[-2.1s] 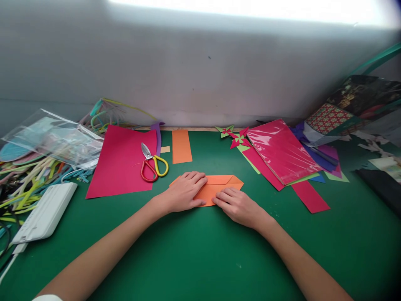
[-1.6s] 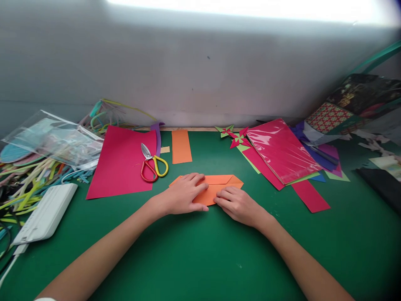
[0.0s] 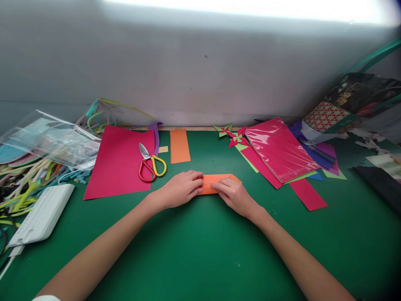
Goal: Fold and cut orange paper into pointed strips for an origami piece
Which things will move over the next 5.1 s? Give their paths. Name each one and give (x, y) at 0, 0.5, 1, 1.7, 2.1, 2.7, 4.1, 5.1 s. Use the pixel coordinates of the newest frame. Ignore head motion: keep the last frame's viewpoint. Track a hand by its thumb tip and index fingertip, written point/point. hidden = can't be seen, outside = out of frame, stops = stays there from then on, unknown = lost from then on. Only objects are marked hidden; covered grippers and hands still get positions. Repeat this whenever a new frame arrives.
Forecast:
left hand: (202, 188)/(200, 191) (203, 185)/(203, 186) (202, 184)/(205, 183) (202, 185)/(205, 184) (203, 183)/(205, 184) stops
right hand: (218, 189)/(211, 188) (219, 186)/(210, 183) (212, 205)/(205, 190) stops

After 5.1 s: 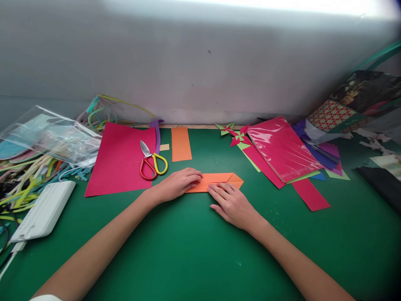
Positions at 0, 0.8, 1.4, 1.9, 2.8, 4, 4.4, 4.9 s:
right hand: (212, 205)/(206, 189) (212, 205)/(207, 189) (212, 206)/(206, 190) (221, 194)/(216, 182) (227, 195)/(218, 182) stops

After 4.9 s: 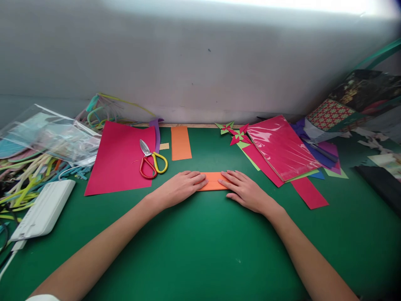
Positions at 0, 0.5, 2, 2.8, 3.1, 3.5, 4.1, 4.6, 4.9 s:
left hand: (198, 187)/(208, 183) (198, 186)/(207, 183) (194, 187)/(205, 185) (188, 186)/(200, 184) (186, 187)/(200, 183) (185, 188)/(199, 183) (176, 178)/(194, 174) (205, 194)/(208, 184) (204, 195)/(209, 184)

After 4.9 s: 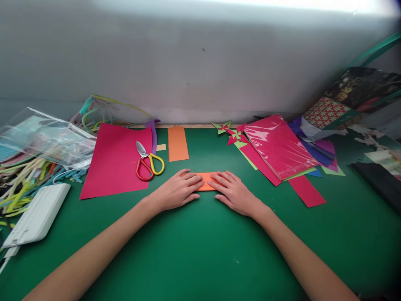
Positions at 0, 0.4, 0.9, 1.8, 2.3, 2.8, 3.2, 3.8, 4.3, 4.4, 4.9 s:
right hand: (217, 195)/(208, 182) (217, 195)/(208, 182) (215, 196)/(207, 183) (212, 204)/(205, 193) (215, 200)/(206, 191) (221, 200)/(211, 189) (216, 202)/(205, 189) (218, 202)/(210, 192) (233, 199)/(224, 192) (237, 198)/(226, 191) (245, 188)/(233, 181)

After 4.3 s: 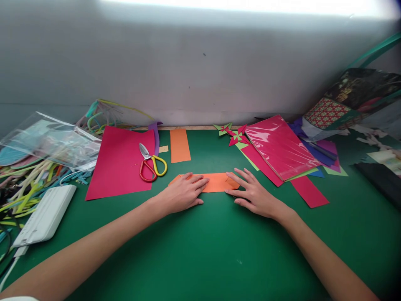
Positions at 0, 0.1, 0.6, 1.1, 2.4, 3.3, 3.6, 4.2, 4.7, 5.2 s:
left hand: (204, 201)/(209, 185) (204, 201)/(209, 185) (204, 201)/(208, 185) (204, 201)/(209, 185) (200, 213)/(200, 196) (182, 217)/(185, 199) (184, 212)/(185, 201) (204, 210)/(209, 187) (182, 217)/(190, 196) (178, 218)/(184, 197)
right hand: (235, 199)/(225, 193) (239, 198)/(228, 192) (247, 189)/(234, 181) (213, 207)/(209, 180) (214, 202)/(207, 182) unknown

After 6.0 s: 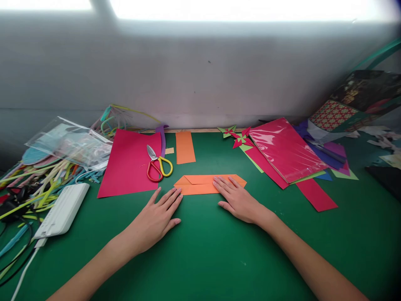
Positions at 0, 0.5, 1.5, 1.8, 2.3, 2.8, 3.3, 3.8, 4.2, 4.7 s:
folded orange paper strip with pointed ends: (210, 185) (211, 184) (212, 181) (215, 191) (214, 192) (214, 195) (214, 202) (214, 206) (214, 204) (198, 193)
left hand: (181, 218)/(188, 199) (203, 179)/(202, 177) (206, 178)/(205, 174) (214, 184)/(213, 183) (214, 187)/(212, 185) (215, 189)/(211, 180) (217, 192)/(208, 170) (219, 197)/(211, 171) (219, 195)/(209, 169) (204, 185)/(214, 162)
right hand: (219, 203)/(212, 182) (218, 204)/(212, 182) (229, 170)/(238, 159) (220, 179)/(216, 177) (219, 182)/(216, 183) (218, 183)/(216, 186) (217, 183)/(214, 180) (228, 172)/(223, 181) (234, 168)/(224, 177) (218, 189)/(211, 183)

